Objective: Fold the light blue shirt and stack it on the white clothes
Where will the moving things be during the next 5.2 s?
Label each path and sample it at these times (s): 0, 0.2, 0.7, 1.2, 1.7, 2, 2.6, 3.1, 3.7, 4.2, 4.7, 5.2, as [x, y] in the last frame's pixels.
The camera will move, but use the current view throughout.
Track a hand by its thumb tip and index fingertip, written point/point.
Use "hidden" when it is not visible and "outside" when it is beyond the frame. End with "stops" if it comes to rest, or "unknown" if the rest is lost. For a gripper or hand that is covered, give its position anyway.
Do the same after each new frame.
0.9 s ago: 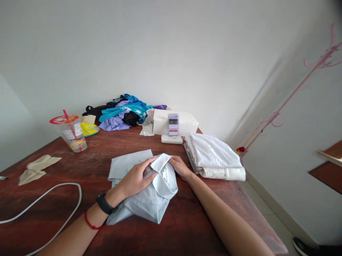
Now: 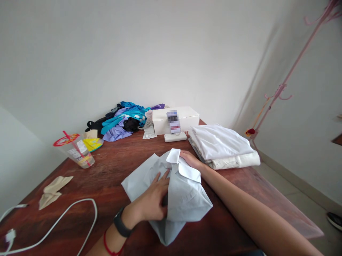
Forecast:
light blue collared shirt: [172, 193] [167, 191] [145, 174] [139, 174] [155, 179] [153, 188] [157, 197] [156, 201] [154, 202] [154, 197] [150, 205] [152, 199]
left hand: [169, 208]/[183, 182] [165, 200]/[171, 174] [152, 171]/[147, 165] [164, 181]/[164, 171] [153, 176]/[161, 171] [131, 169]/[134, 172] [152, 167]/[157, 176] [161, 173]/[155, 182] [151, 164]/[150, 174] [148, 165]/[146, 171] unknown

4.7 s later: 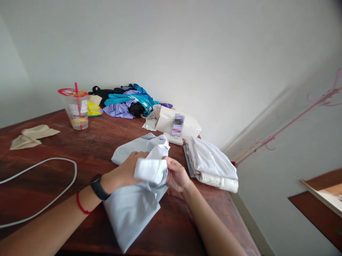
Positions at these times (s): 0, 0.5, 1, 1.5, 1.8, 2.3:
light blue collared shirt: [138, 188] [139, 183] [139, 182] [133, 158] [132, 156] [145, 160]
right hand: [167, 161]/[166, 166] [158, 170]/[152, 176] [165, 202]/[137, 208] [156, 163]/[162, 149] [154, 168]/[164, 145] [173, 157]/[170, 152]

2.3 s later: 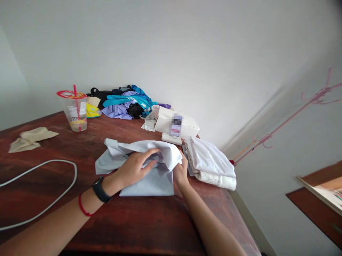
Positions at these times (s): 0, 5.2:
light blue collared shirt: [144, 160] [121, 169]
left hand: [156, 162]/[161, 150] [154, 144]/[149, 137]
right hand: [173, 157]/[169, 152] [165, 156]/[160, 158]

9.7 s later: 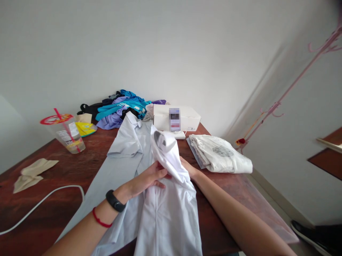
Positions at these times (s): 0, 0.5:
right hand: [172, 162]/[167, 161] [170, 161]/[161, 157]

